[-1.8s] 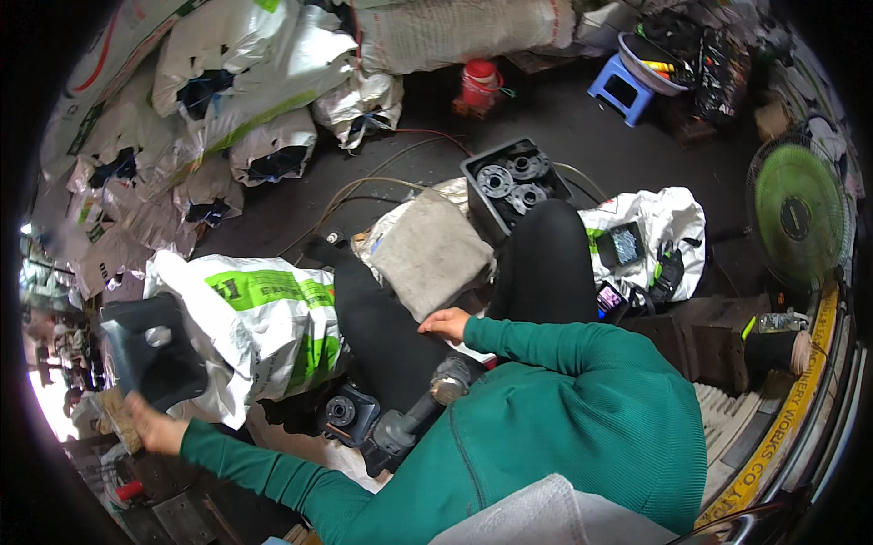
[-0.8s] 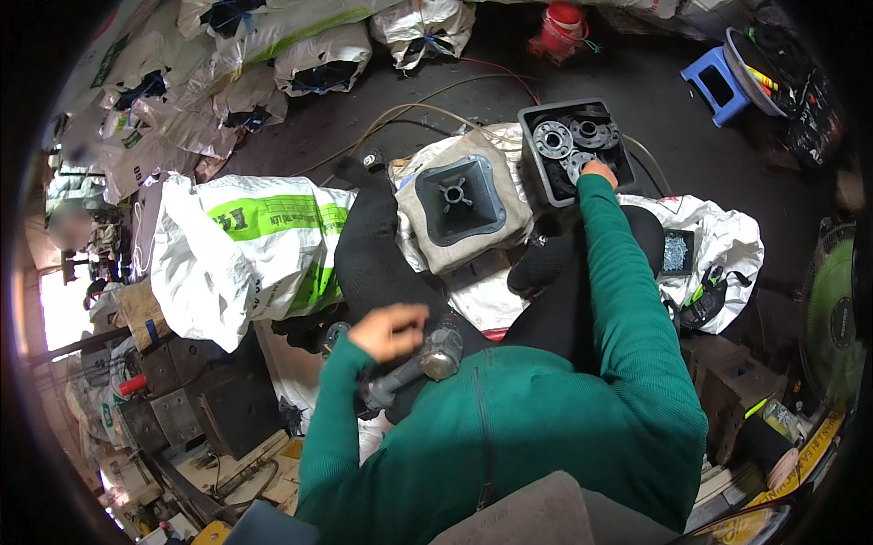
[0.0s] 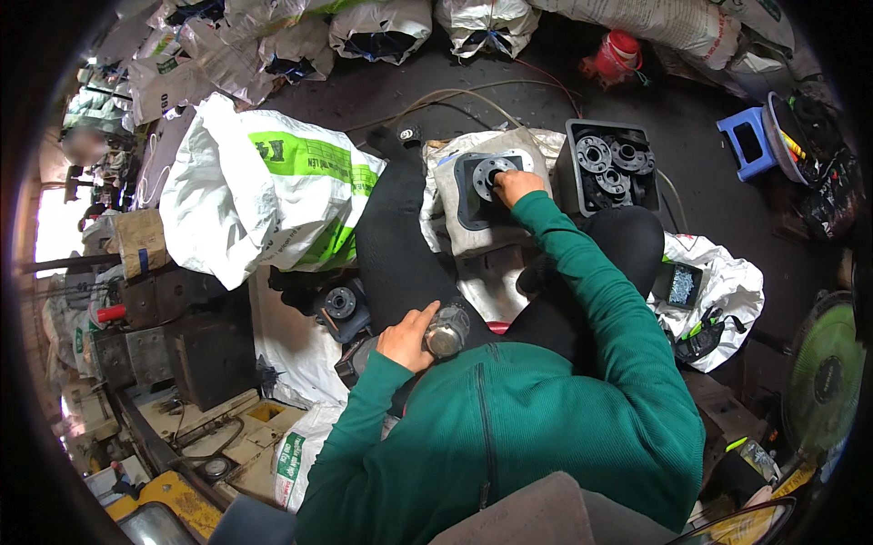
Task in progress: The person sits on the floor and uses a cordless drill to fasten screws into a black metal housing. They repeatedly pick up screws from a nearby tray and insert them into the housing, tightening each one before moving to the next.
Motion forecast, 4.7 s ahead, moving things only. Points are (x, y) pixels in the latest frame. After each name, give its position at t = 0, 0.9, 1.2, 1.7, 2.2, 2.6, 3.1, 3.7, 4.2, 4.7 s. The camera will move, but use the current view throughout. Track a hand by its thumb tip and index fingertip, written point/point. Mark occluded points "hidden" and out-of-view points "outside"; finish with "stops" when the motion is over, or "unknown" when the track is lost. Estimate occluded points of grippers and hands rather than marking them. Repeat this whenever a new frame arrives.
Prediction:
grey cordless drill: (441, 335) (439, 242) (423, 241) (415, 242) (405, 238) (417, 229) (421, 182) (417, 170) (417, 162) (419, 162)
left hand: (429, 345)/(436, 303) (470, 277)/(454, 245) (457, 278)/(438, 247) (447, 279)/(429, 250) (433, 272)/(426, 248) (446, 261)/(438, 222) (444, 207)/(433, 179) (444, 193)/(431, 166) (442, 184)/(433, 158) (441, 185)/(436, 157)
right hand: (497, 188)/(497, 181) (529, 191)/(495, 194) (521, 205)/(501, 199) (509, 216)/(498, 209) (508, 221)/(498, 214) (507, 204)/(497, 207) (506, 184)/(505, 194) (489, 188)/(488, 195) (489, 188)/(488, 195) (485, 195)/(484, 210)

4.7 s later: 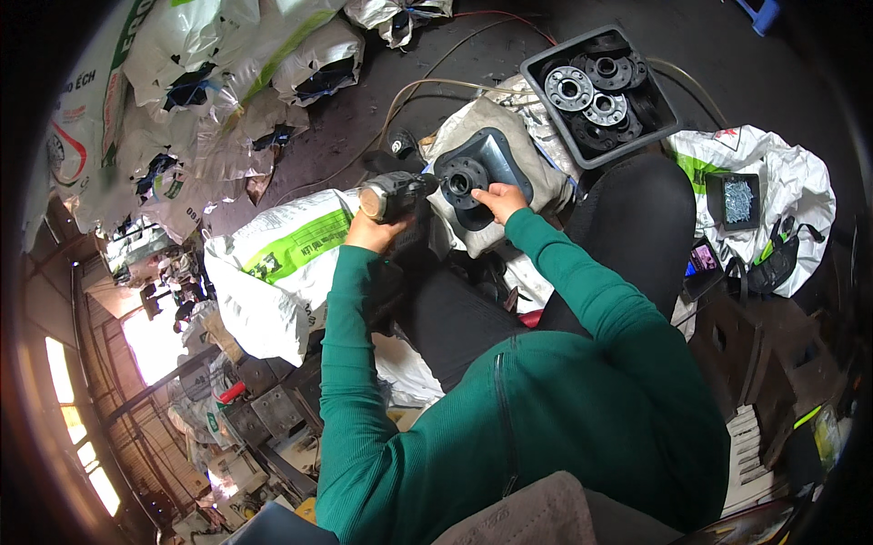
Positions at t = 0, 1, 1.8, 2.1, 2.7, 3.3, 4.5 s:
grey cordless drill: (394, 195) (410, 186) (429, 262) (406, 273) (397, 283) (398, 253) (423, 218)
handful of small silver screws: hidden hidden (507, 221) (506, 221) (500, 238) hidden hidden
left hand: (411, 221)/(396, 194) (416, 218)/(405, 197) (445, 298)/(434, 264) (425, 308)/(414, 276) (414, 318)/(405, 287) (411, 288)/(400, 255) (424, 248)/(419, 224)
right hand: (473, 191)/(482, 204) (483, 186)/(498, 195) (501, 182)/(480, 201) (492, 204)/(483, 204) (489, 230)/(478, 225) (499, 196)/(495, 200) (491, 183)/(497, 184)

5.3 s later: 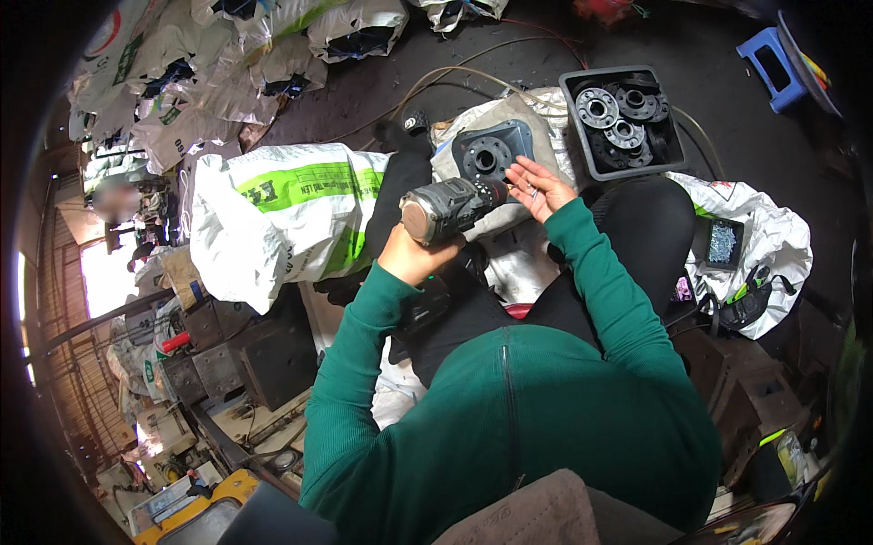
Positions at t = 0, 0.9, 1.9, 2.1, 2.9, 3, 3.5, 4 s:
grey cordless drill: (447, 208) (466, 231) (460, 175) (461, 174) (454, 178) (448, 187) (449, 222) (468, 202)
handful of small silver screws: (532, 192) hidden hidden hidden hidden hidden (512, 196) hidden
left hand: (456, 248)/(452, 216) (465, 250)/(468, 208) (450, 205)/(449, 180) (452, 204)/(451, 176) (455, 220)/(452, 190) (448, 228)/(443, 195) (461, 263)/(455, 225) (478, 244)/(469, 218)
right hand: (529, 174)/(519, 160) (515, 173)/(506, 162) (496, 185)/(498, 185) (491, 184)/(493, 186) (494, 178)/(497, 189) (500, 174)/(498, 180) (513, 178)/(502, 161) (525, 167)/(516, 148)

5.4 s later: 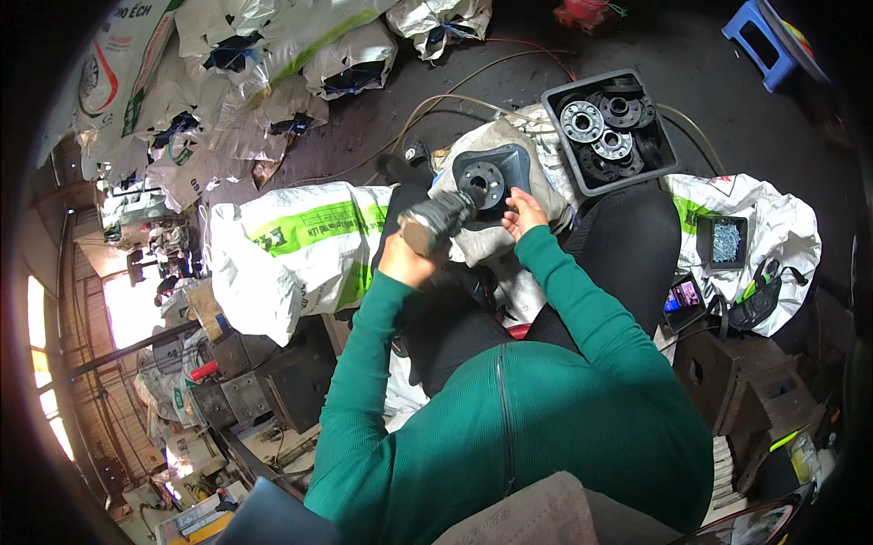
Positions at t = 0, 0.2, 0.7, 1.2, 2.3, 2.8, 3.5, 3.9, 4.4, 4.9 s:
black square horn-shaped housing: (491, 181) (491, 185) (490, 187) (488, 189) (433, 160) (388, 327) stops
round black flange with holes: (480, 184) (480, 184) (480, 187) (478, 192) (424, 218) (374, 359) hidden hidden hidden hidden
grey cordless drill: (432, 221) (428, 193) (432, 192) (436, 190) (512, 337) (510, 322) (467, 340) stops
black square horn-shaped housing: hidden hidden hidden hidden hidden hidden hidden hidden (417, 165) (486, 197)
left hand: (440, 247)/(436, 216) (436, 219)/(429, 194) (441, 214)/(434, 190) (439, 206)/(441, 184) (474, 373)/(468, 339) (432, 377)/(425, 346) (297, 237)/(292, 238) (270, 263)/(265, 265) (409, 222)/(407, 191) (491, 260)/(500, 236)
right hand: (513, 192)/(512, 190) (502, 187)/(506, 187) (492, 193)/(496, 194) (488, 198)/(493, 199) (458, 213)/(463, 208) (393, 322)/(388, 313) (427, 265)/(425, 259) (463, 271)/(463, 266) (606, 107)/(601, 104) (630, 85)/(645, 106)

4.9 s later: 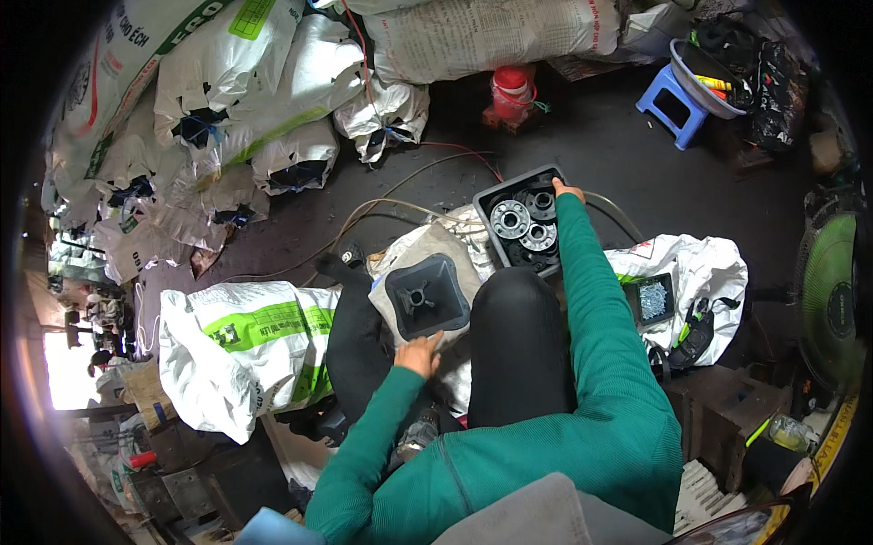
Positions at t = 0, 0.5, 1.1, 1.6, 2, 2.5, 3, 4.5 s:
grey cordless drill: (417, 435) (435, 445) (444, 432) (371, 399) (387, 375) (384, 380) (368, 364) (347, 296)
round black flange with holes: hidden (528, 157) (433, 283) (416, 297) stops
left hand: (433, 356)/(440, 333) (406, 469)/(404, 435) (418, 461)/(406, 426) (377, 445)/(357, 416) (401, 424)/(381, 400) (397, 425)/(378, 397) (381, 409)/(365, 377) (364, 319)/(355, 299)
right hand: (552, 177)/(566, 195) (538, 174)/(540, 177) (442, 276)/(449, 275) (446, 312)/(428, 280) (443, 335)/(412, 297) (440, 346)/(400, 313) (427, 346)/(413, 293) (422, 292)/(423, 288)

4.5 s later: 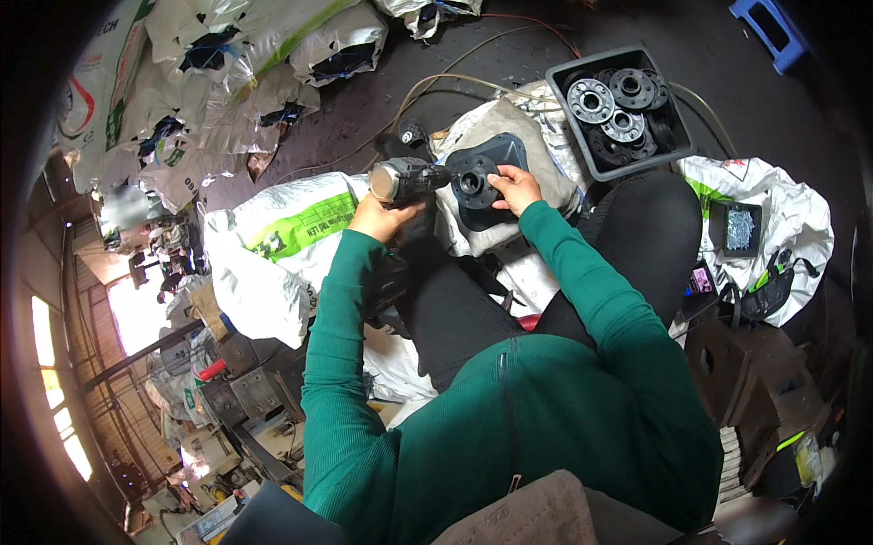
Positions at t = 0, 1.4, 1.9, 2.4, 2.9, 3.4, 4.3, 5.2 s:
grey cordless drill: (405, 181) (408, 184) (457, 346) (452, 341) (456, 334) (448, 339) (427, 354) (411, 333)
handful of small silver screws: hidden hidden hidden hidden (723, 216) (734, 231) (555, 201) (482, 225)
left hand: (418, 211)/(408, 188) (417, 220)/(405, 188) (447, 367)/(432, 333) (454, 360)/(437, 323) (452, 353)/(443, 318) (452, 359)/(435, 326) (437, 363)/(422, 337) (422, 343)/(409, 322)
right hand: (487, 177)/(489, 172) (492, 180)/(504, 172) (492, 155)/(507, 124) (723, 224)/(730, 211) (720, 218)/(724, 213) (741, 224)/(742, 220) (571, 202)/(567, 186) (502, 230)/(491, 218)

